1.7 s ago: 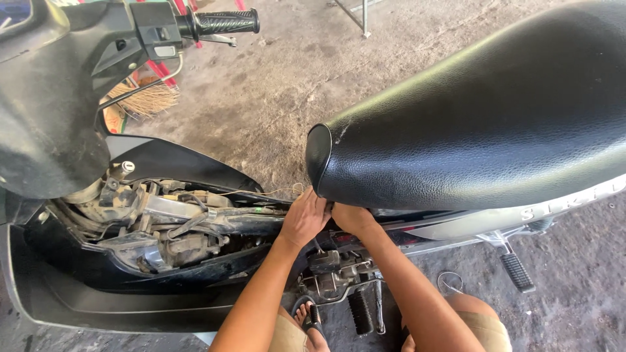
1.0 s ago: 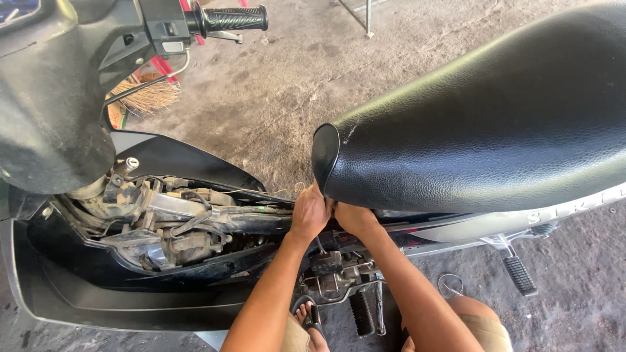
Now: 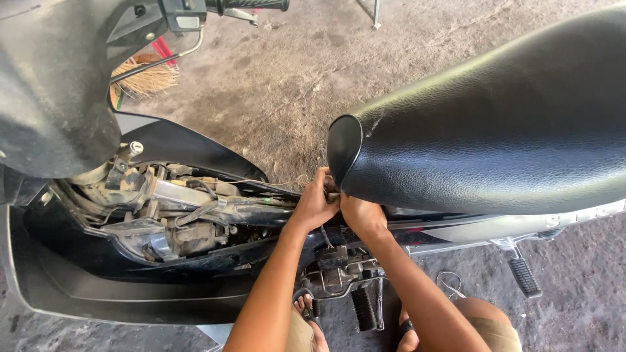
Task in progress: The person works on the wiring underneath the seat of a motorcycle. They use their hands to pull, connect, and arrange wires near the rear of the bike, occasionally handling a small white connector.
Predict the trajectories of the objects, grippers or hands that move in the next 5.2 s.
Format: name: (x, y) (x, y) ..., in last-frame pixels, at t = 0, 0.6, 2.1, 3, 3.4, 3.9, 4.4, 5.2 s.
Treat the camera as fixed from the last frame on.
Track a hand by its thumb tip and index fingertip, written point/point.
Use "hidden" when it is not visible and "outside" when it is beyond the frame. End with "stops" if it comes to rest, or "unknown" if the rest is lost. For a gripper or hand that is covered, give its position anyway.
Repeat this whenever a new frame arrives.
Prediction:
black wire bundle with small white connector: (334, 198) (330, 195) (330, 199) (334, 202) (350, 228) (331, 232) (340, 211) (337, 212)
left hand: (344, 198)/(335, 172) (337, 195)/(333, 192) (329, 182)/(329, 184) (328, 194)/(326, 188) (341, 225)/(348, 218) (346, 195)/(342, 187) (332, 204)/(336, 191) (329, 192)/(336, 187)
right hand: (347, 197)/(352, 183) (338, 193)/(341, 183) (340, 195)/(346, 194) (336, 240)/(335, 232) (354, 232)/(358, 229) (336, 251)/(347, 245) (346, 225)/(352, 199) (357, 228)/(359, 220)

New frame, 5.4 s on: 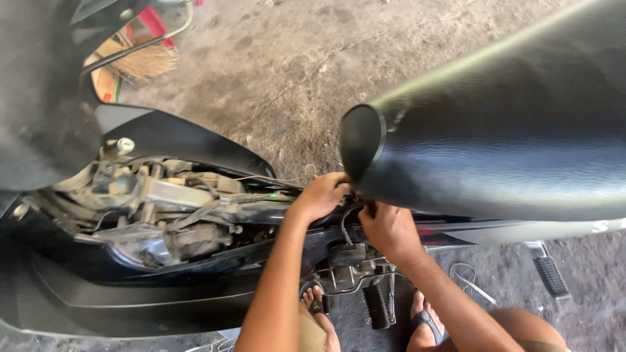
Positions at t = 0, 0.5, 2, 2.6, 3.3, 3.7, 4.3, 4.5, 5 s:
black wire bundle with small white connector: (351, 202) (351, 199) (355, 193) (359, 193) (359, 198) (358, 198) (358, 196) (357, 197) (357, 202)
left hand: (347, 185)/(350, 183) (350, 192)/(356, 186) (345, 185)/(354, 180) (356, 193)/(359, 186) stops
right hand: (363, 215)/(370, 207) (360, 201)/(369, 193) (364, 196)/(370, 191) (377, 204)/(379, 196) (373, 208)/(375, 195) (365, 199)/(373, 190) (374, 207)/(377, 193) (367, 202)/(374, 200) (364, 199)/(370, 199)

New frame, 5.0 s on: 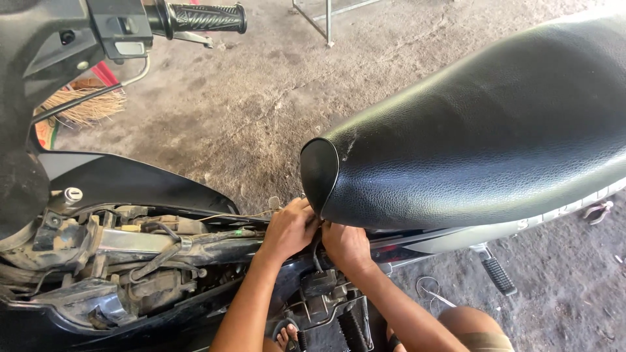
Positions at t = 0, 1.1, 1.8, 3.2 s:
black wire bundle with small white connector: (320, 225) (321, 224) (320, 225) (303, 238)
left hand: (318, 219)/(318, 213) (319, 222)/(320, 213) (318, 212)/(317, 209) (313, 212)/(307, 200)
right hand: (326, 222)/(332, 221) (325, 229)/(330, 215) (329, 251)/(331, 238) (325, 257)/(323, 230)

